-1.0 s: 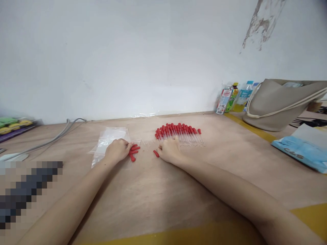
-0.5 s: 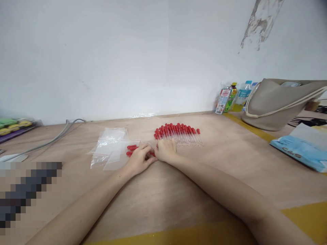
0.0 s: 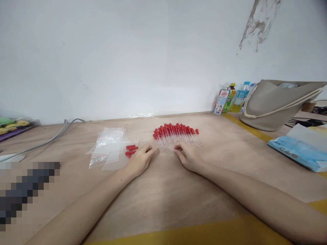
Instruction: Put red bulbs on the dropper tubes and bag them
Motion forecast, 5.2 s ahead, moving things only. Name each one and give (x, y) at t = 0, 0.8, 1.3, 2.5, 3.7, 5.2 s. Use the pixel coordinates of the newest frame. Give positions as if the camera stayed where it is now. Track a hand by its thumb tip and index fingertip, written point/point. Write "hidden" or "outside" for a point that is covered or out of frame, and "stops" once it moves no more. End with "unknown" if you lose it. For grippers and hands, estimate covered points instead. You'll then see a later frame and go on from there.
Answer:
red rubber bulb: (155, 156) (161, 160) (159, 157) (160, 161) hidden hidden
clear dropper tube: (168, 148) (170, 155) (168, 156) (167, 160) hidden hidden
left hand: (153, 153)/(158, 150) (161, 161)/(163, 161) (161, 159)/(162, 157) (162, 162)/(165, 160) (158, 160)/(158, 161) (148, 135)/(145, 133)
right hand: (176, 150)/(173, 149) (175, 157)/(171, 155) (173, 158)/(168, 156) (168, 160)/(168, 162) (158, 133)/(163, 136) (172, 161)/(177, 166)

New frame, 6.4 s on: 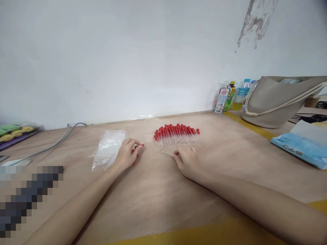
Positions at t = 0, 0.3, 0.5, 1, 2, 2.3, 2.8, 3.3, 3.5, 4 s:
red rubber bulb: (140, 145) (157, 157) (158, 157) (155, 155) (158, 165) (158, 165) hidden hidden hidden hidden
clear dropper tube: (169, 154) (170, 152) (167, 155) (166, 157) (167, 163) (166, 163) (177, 146) hidden hidden hidden
left hand: (142, 147)/(142, 148) (157, 159)/(159, 154) (157, 159)/(161, 157) (158, 157)/(160, 157) (162, 166)/(164, 164) (162, 166)/(164, 164) (156, 161)/(158, 156) (154, 161)/(155, 156) (142, 151)/(141, 151) (137, 149)/(138, 154)
right hand: (174, 156)/(175, 158) (176, 155)/(171, 152) (174, 157)/(169, 156) (172, 161)/(167, 158) (171, 162)/(170, 164) (169, 162)/(171, 167) (173, 139)/(175, 144) (164, 132)/(168, 136) (153, 141)/(160, 145) (151, 155)/(158, 156)

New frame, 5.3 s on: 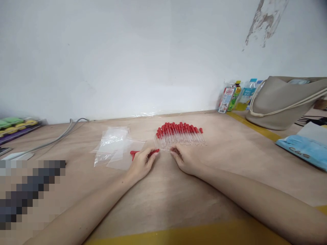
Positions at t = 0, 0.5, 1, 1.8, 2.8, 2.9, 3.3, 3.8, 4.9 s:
red rubber bulb: (155, 151) (157, 156) (157, 160) hidden hidden hidden hidden hidden hidden
clear dropper tube: (167, 150) (166, 156) (166, 159) (172, 143) hidden hidden hidden hidden hidden
red rubber bulb: (133, 157) (133, 157) (133, 157) (133, 157) (136, 152) (137, 152) (148, 147) (150, 146) (156, 150)
red rubber bulb: (134, 152) (134, 152) (134, 152) (134, 152) (141, 149) (141, 149) hidden hidden (149, 153)
left hand: (157, 154)/(158, 152) (159, 157)/(161, 156) (162, 162)/(162, 161) (132, 162)/(137, 149) (146, 153)/(145, 151) (146, 152)/(146, 150) (148, 148)/(149, 147) (149, 148)/(151, 146) (157, 152)/(158, 148)
right hand: (173, 153)/(169, 153) (170, 156)/(168, 157) (168, 158)/(170, 163) (170, 139)/(172, 144) (155, 143)/(158, 146) (155, 144)/(158, 148) (168, 156)/(168, 159) (169, 157)/(169, 158) (175, 151)/(173, 150)

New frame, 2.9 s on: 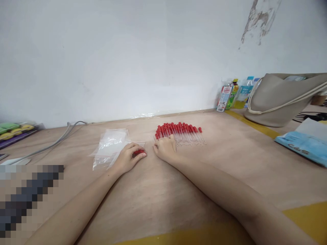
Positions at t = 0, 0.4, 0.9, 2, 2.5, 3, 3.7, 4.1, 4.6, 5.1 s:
red rubber bulb: (136, 154) (147, 149) (148, 147) (155, 151) (157, 153) (157, 156) (159, 158) (158, 160) (159, 160) (139, 133)
clear dropper tube: hidden (161, 153) (163, 158) (166, 151) (166, 152) (166, 154) (168, 157) (167, 159) (168, 159) (149, 145)
red rubber bulb: (140, 151) hidden hidden (147, 155) hidden hidden (147, 152) stops
left hand: (145, 153)/(145, 152) (148, 149)/(149, 149) (148, 149)/(150, 148) (157, 153)/(157, 149) (158, 153)/(160, 155) (159, 156)/(161, 155) (162, 161)/(163, 160) (163, 162)/(166, 160) (164, 162)/(167, 159) (147, 138)/(141, 133)
right hand: (154, 145)/(158, 149) (167, 157)/(168, 160) (169, 158)/(169, 159) (175, 151)/(172, 151) (173, 155)/(170, 155) (172, 156)/(169, 156) (173, 156)/(170, 157) (172, 157)/(174, 162) (169, 157)/(170, 164) (173, 151)/(174, 150)

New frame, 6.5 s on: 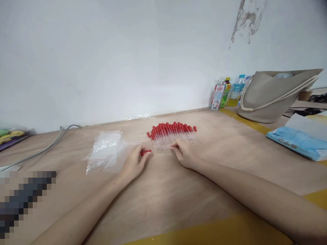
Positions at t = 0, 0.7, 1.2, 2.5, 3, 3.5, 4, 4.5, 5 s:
red rubber bulb: (146, 152) (150, 152) (153, 159) (145, 146) (145, 133) stops
clear dropper tube: (163, 147) (161, 151) (163, 157) (155, 153) (151, 142) stops
clear zip bag: (123, 157) (123, 157) (123, 157) (123, 157) (123, 157) (130, 155) (129, 152) (159, 169) (159, 169)
left hand: (149, 152)/(148, 153) (153, 156)/(154, 155) (156, 161)/(157, 160) (152, 149)/(149, 144) (152, 135)/(144, 132) (139, 144)/(135, 140) (130, 157)/(133, 149) (150, 188)/(159, 169) (152, 175)/(159, 168)
right hand: (172, 148)/(172, 150) (169, 154)/(165, 153) (169, 156)/(168, 156) (160, 156)/(160, 161) (171, 146)/(171, 146) (171, 148)/(171, 149) (172, 148)/(171, 149) (172, 156)/(172, 157) (176, 164)/(173, 164)

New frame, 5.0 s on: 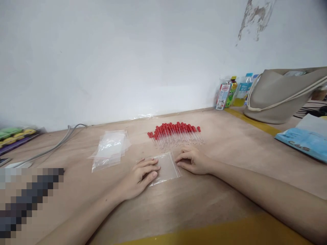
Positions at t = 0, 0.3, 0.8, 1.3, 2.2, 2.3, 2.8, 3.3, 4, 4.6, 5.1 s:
dropper with red bulb: hidden hidden hidden hidden (183, 122) (186, 125) (179, 154) (169, 164) (169, 168) stops
dropper with red bulb: hidden hidden hidden hidden hidden hidden hidden hidden hidden (194, 132) (185, 152)
left hand: (155, 175)/(162, 168) (157, 177)/(162, 166) (158, 177)/(164, 163) (155, 175)/(161, 164) (155, 176)/(161, 163) (156, 176)/(161, 161) (157, 176)/(159, 158) (158, 176)/(162, 160) (157, 176)/(154, 175) (157, 177)/(164, 166) (158, 178)/(162, 161)
right hand: (179, 164)/(176, 164) (179, 165)/(175, 165) (181, 184)/(167, 173) (186, 176)/(178, 171) (182, 113)/(181, 117) (186, 114)/(186, 118) (185, 146)/(188, 147) (178, 161)/(174, 157) (183, 123)/(184, 121) (196, 118)/(197, 121) (192, 142)/(195, 145)

